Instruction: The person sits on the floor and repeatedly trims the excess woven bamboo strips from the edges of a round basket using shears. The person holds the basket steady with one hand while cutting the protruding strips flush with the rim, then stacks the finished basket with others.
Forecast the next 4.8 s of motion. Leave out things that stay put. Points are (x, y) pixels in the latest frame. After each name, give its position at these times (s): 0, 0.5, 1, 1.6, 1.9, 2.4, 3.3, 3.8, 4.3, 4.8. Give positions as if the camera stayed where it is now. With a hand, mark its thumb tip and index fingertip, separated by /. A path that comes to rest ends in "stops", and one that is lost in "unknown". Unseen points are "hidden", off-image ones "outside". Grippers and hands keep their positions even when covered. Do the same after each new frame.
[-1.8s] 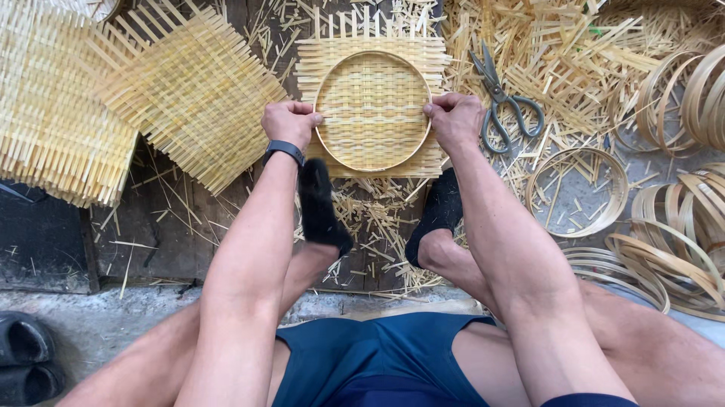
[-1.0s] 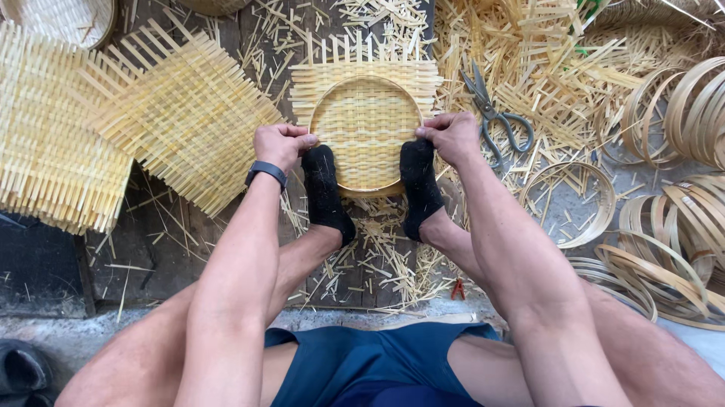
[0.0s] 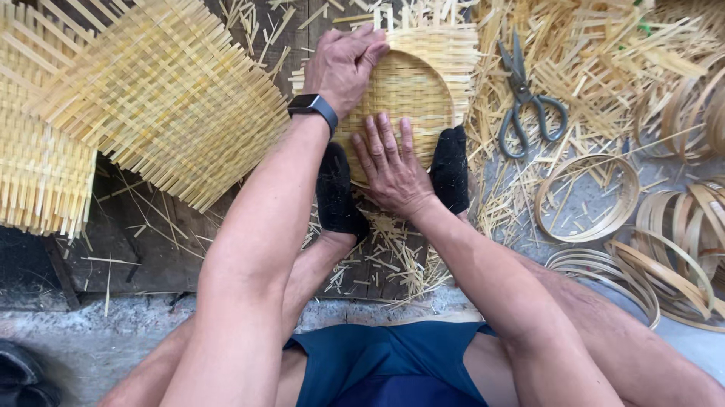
woven bamboo mat (basket base): (394, 107) (382, 122) (379, 122) (378, 129) (376, 134) (368, 138) (371, 145) (379, 128) stops
bamboo rim hoop: (392, 116) (384, 123) (381, 118) (381, 126) (382, 128) (372, 135) hidden hidden hidden hidden
round wooden mold with handle: hidden hidden hidden hidden hidden hidden (372, 139) (379, 124) stops
large metal shears: (522, 96) (522, 96) (522, 96) (522, 96) (522, 96) (522, 96) (522, 96) (520, 192) outside outside
heap of bamboo offcuts: (572, 51) (572, 51) (572, 51) (572, 51) (572, 51) (572, 51) (572, 51) (572, 51) outside outside
left hand: (386, 48)/(382, 40) (379, 47)/(373, 51) (381, 33)/(366, 56) (376, 41)/(360, 40) (318, 80)/(312, 98) (315, 95)/(325, 106) (352, 206)/(374, 194) (440, 46)/outside (439, 61)/outside (439, 60)/outside
right hand: (365, 170)/(358, 131) (393, 67)/(399, 40) (405, 47)/(411, 44) (406, 19)/(394, 51) (332, 60)/(367, 69) (325, 69)/(368, 85) (500, 172)/(533, 150) (496, 219)/(499, 209) outside/(522, 6) outside

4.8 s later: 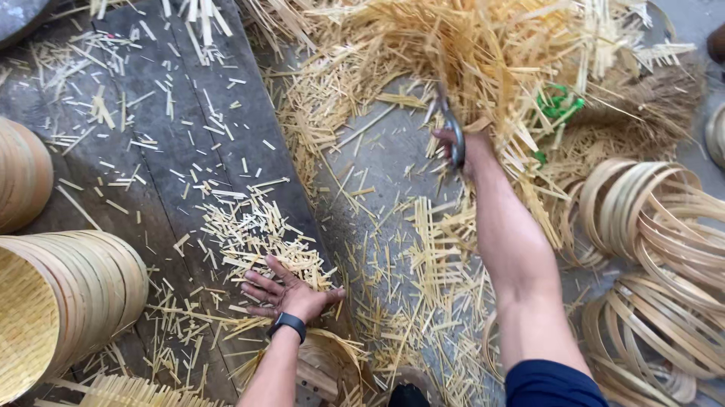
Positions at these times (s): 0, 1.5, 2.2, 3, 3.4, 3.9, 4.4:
woven bamboo mat (basket base): (319, 371) (324, 377) (327, 386) (343, 380) (346, 385) (346, 386) (343, 395)
round wooden mold with handle: (317, 374) (328, 383) (329, 392) (347, 383) (351, 390) (349, 387) (346, 397)
large metal shears: (452, 130) outside (445, 405) (389, 349) (390, 345) (398, 340) (400, 328)
heap of bamboo offcuts: (481, 45) outside stops
left hand: (343, 291)/(260, 259) (354, 389)/(281, 384) outside/(295, 393) (372, 399)/(323, 363) outside/(354, 363) outside/(343, 367) outside/(347, 376)
right hand: (434, 133)/(441, 142) outside (437, 400)/(455, 381) (415, 334)/(428, 317) (418, 331)/(428, 316) (424, 318)/(428, 309) (426, 311)/(434, 307)

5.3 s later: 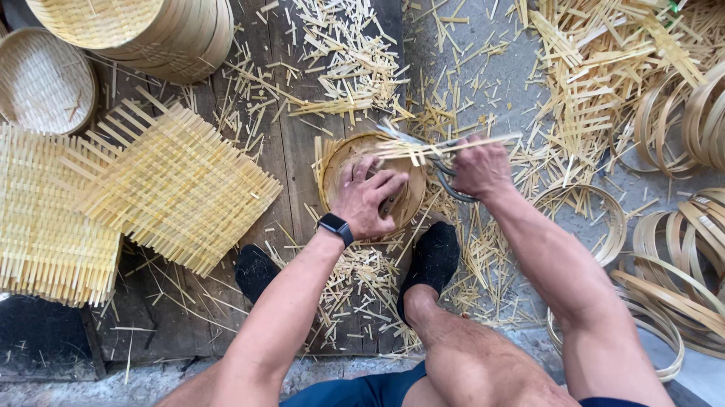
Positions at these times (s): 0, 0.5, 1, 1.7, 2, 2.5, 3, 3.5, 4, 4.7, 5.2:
woven bamboo mat (basket base): (372, 185) (374, 185) (371, 186) (371, 190) (371, 194) (366, 196) (381, 185) (396, 188) (392, 184) (380, 170) (380, 159)
round wooden mold with handle: (373, 185) (375, 187) (371, 186) (372, 189) (372, 193) (367, 196) (380, 185) (393, 189) (390, 184) (379, 166) (379, 156)
large metal shears: (433, 156) (444, 161) (441, 157) (432, 158) (426, 158) (438, 145) (519, 149) (536, 146) stops
left hand: (388, 222)/(408, 178) (386, 217)/(376, 154) (396, 215)/(369, 151) (364, 223)/(391, 169) (354, 221)/(396, 178) (351, 219)/(395, 190) (371, 140)/(357, 108) (393, 128)/(381, 127) (360, 127)/(347, 122) (345, 156)/(350, 154) (362, 180)/(367, 177)
right hand: (460, 167)/(472, 152) (463, 167)/(479, 165) (465, 164)/(474, 160) (466, 163)/(469, 155) (453, 162)/(467, 152) (460, 161)/(475, 150) (497, 164)/(549, 142) (426, 166)/(428, 167) (429, 179)/(433, 177) (430, 185)/(422, 181) (415, 181)/(417, 183)

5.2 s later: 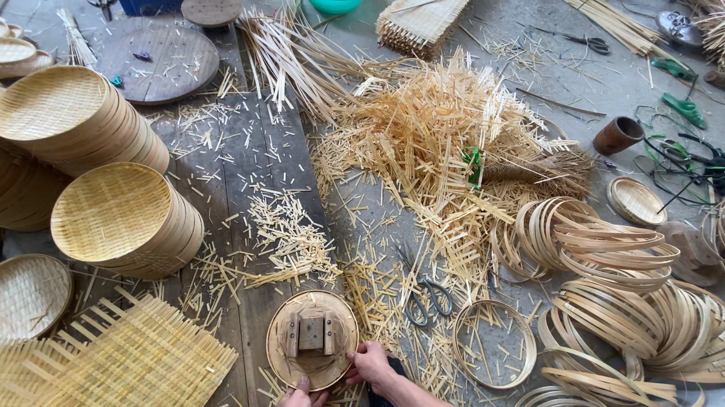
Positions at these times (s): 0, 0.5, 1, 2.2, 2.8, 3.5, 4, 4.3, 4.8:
woven bamboo mat (basket base): (313, 340) (312, 326) (325, 319) (311, 363) (281, 352) (81, 248) (80, 265) stops
bamboo rim hoop: (313, 340) (312, 326) (325, 320) (312, 365) (283, 352) (83, 248) (80, 265) stops
round wooden mold with handle: (312, 338) (328, 325) (338, 320) (380, 332) (406, 336) (407, 333) (392, 321) (312, 349) (282, 387)
square woven bamboo mat: (142, 362) (142, 362) (142, 362) (142, 362) (142, 362) (142, 362) (142, 362) (142, 362) outside
left hand: (303, 372)/(309, 370) (305, 347)/(300, 329) (309, 320)/(307, 306) (263, 336)/(269, 344) (327, 374)/(323, 360) (94, 287)/(109, 286) (111, 293)/(100, 271) (281, 353)/(285, 349) outside
right hand: (348, 353)/(351, 356) (318, 360)/(357, 314) (335, 331)/(347, 307) (401, 340)/(399, 321) (399, 352)/(425, 322) (401, 347)/(425, 314) (395, 326)/(423, 302) (358, 327)/(345, 316) (356, 357)/(352, 360)

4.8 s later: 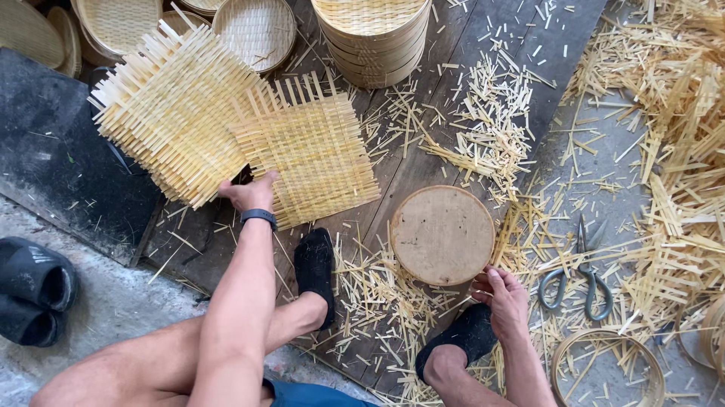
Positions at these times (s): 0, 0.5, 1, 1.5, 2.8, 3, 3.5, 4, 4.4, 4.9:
square woven bamboo mat: (306, 158) (344, 201) (440, 245) (439, 243) (435, 231) stops
bamboo rim hoop: (607, 375) (607, 375) (607, 375) (607, 375) outside (719, 374) (488, 286) (449, 241) (431, 241) (432, 238)
left hand: (271, 172)/(228, 183) (302, 188)/(304, 178) (397, 226)/(393, 218) (400, 225)/(393, 212) (406, 196)/(388, 167) (484, 243)/(484, 228) (418, 199)/(418, 226) (397, 201)/(399, 202) (386, 222)/(385, 215) (387, 223)/(385, 214)
right hand: (492, 269)/(484, 267) (520, 269)/(503, 261) (479, 265)/(486, 264) (481, 264)/(489, 262) outside outside (627, 290)/(593, 335) (520, 267)/(523, 263) (480, 262)/(490, 249) (483, 260)/(489, 256)

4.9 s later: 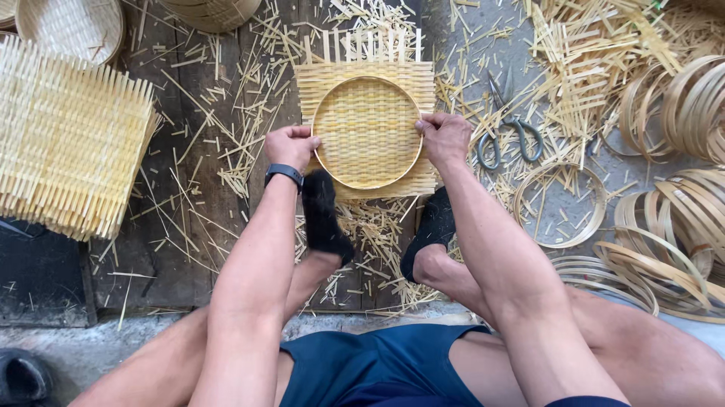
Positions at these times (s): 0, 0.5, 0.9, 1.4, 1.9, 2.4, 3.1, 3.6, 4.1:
large metal shears: (506, 121) (506, 121) (506, 121) (506, 121) (506, 121) (506, 121) (506, 121) (506, 121) (491, 140)
square woven bamboo mat: (365, 128) (365, 128) (365, 128) (396, 124) (400, 121) (383, 137) (386, 138) (377, 125) (363, 153)
bamboo rim hoop: (366, 131) (378, 134) (380, 134) (397, 131) (398, 131) (390, 133) (394, 133) (386, 120) hidden
left hand: (317, 140)/(310, 133) (329, 136)/(320, 130) (333, 123)/(321, 111) (387, 77)/(387, 71) (390, 71)/(390, 68) (388, 69)/(369, 90) (371, 73)/(356, 104) (390, 88)/(374, 79) (328, 188)/(345, 171)
right hand: (420, 123)/(424, 116) (429, 126)/(435, 122) (433, 121)/(435, 117) (376, 161)/(371, 135) (379, 152)/(381, 118) (410, 78)/(410, 90) (425, 70)/(415, 94) (467, 94)/(456, 81) (492, 160)/(513, 145)

